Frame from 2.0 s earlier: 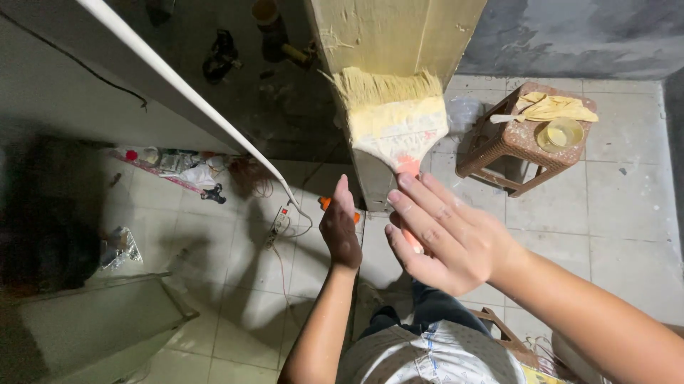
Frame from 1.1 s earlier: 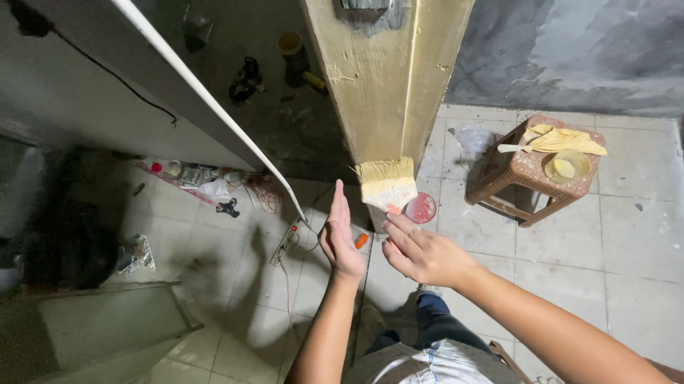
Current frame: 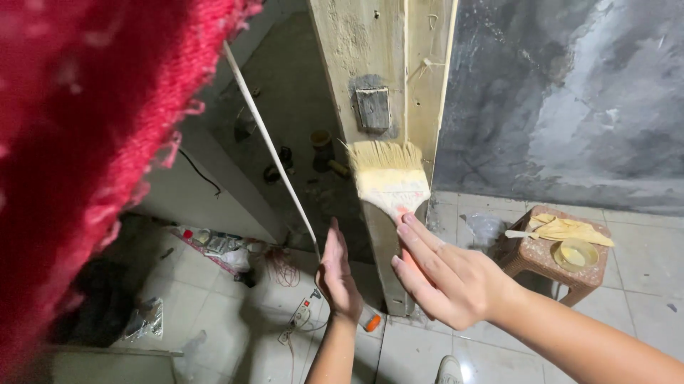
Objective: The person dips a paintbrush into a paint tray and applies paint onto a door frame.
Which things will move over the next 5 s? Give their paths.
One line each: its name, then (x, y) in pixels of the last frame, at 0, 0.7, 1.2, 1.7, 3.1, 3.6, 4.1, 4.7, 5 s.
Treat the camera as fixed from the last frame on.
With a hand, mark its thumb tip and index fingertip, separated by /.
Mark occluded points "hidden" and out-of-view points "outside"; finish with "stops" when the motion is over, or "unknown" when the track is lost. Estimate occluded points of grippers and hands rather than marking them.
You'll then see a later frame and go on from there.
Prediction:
wide paintbrush with orange handle: (395, 196) (372, 181) (394, 152) (401, 156) (394, 161) (403, 159) (405, 157) (393, 162) (386, 205)
left hand: (328, 254)/(334, 226) (337, 253)/(341, 223) (329, 262)/(336, 228) (340, 255)/(335, 228) (336, 229)/(340, 176) (335, 229)/(342, 179) (332, 233)/(331, 183) (314, 231)/(318, 173) (321, 228)/(323, 179)
right hand: (416, 260)/(409, 248) (396, 241)/(396, 236) (408, 228)/(415, 206) (425, 242)/(428, 211) (419, 237)/(407, 197) (419, 237)/(407, 200) (430, 237)/(414, 198) (415, 233)/(401, 203) (411, 239)/(429, 249)

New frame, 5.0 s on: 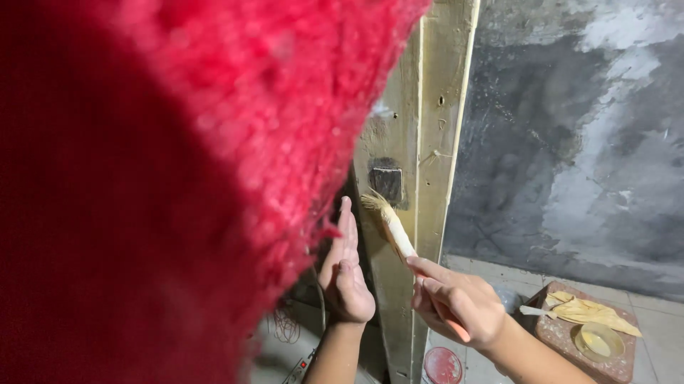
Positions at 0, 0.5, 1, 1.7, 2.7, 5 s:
wide paintbrush with orange handle: (402, 241) (405, 204) (401, 237) (386, 244) (407, 201) (433, 143)
left hand: (342, 257)/(346, 215) (338, 262)/(344, 235) (336, 276)/(331, 247) (317, 293)/(320, 269) (338, 263)/(336, 237) (351, 291)/(352, 260)
right hand: (423, 274)/(440, 284) (419, 280)/(418, 262) (406, 298)/(403, 293) (404, 346)/(398, 308) (416, 258)/(428, 257) (425, 198)/(415, 178)

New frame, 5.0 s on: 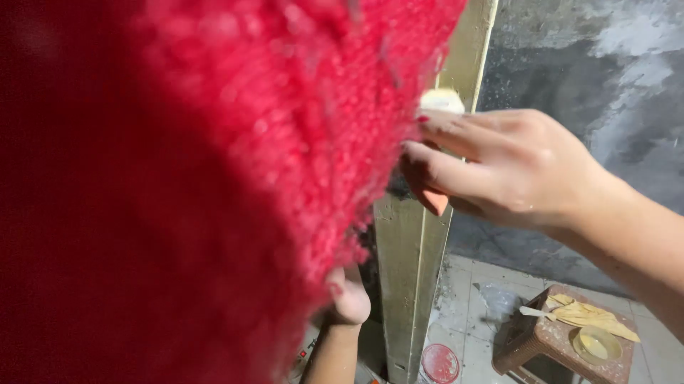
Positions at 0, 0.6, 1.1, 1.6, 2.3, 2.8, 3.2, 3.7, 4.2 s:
wide paintbrush with orange handle: (436, 119) (406, 194) (373, 190) (377, 200) (420, 187) (434, 193) (432, 174) (423, 194) (407, 214)
left hand: (349, 274)/(351, 244) (321, 275)/(318, 236) (296, 270)/(302, 200) (295, 277)/(300, 211) (329, 288)/(325, 262) (346, 262)/(358, 227) (338, 256)/(345, 185) (329, 255)/(333, 197) (330, 260)/(331, 203)
right hand: (426, 177)/(416, 156) (410, 263)/(405, 252) (405, 288)/(407, 248) (415, 284)/(423, 253) (449, 240)/(456, 214) (460, 244)/(471, 219) (450, 221)/(476, 207) (455, 229)/(466, 230) (434, 235)/(448, 243)

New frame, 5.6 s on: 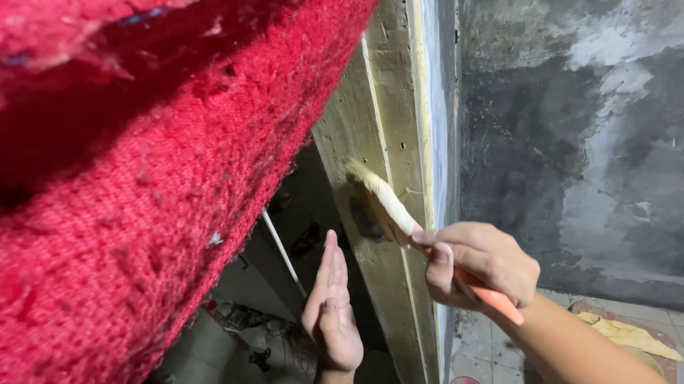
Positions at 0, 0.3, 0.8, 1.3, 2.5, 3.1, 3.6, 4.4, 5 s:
wide paintbrush with orange handle: (400, 217) (403, 219) (413, 211) (415, 219) (456, 303) (483, 338) (501, 356) (543, 359) outside
left hand: (328, 293)/(330, 244) (325, 296)/(327, 245) (330, 302)/(332, 252) (332, 302)/(338, 253) (370, 323)/(377, 284) (395, 350)/(403, 318) (415, 353)/(423, 321) (471, 331)/(483, 317) (524, 338)/(543, 332)
right hand: (436, 234)/(443, 244) (432, 234)/(447, 247) (443, 227)/(456, 242) (434, 238)/(447, 247) (476, 320)/(490, 317) (506, 349)/(512, 348) (526, 362)/(525, 357) (561, 374)/(563, 366) outside

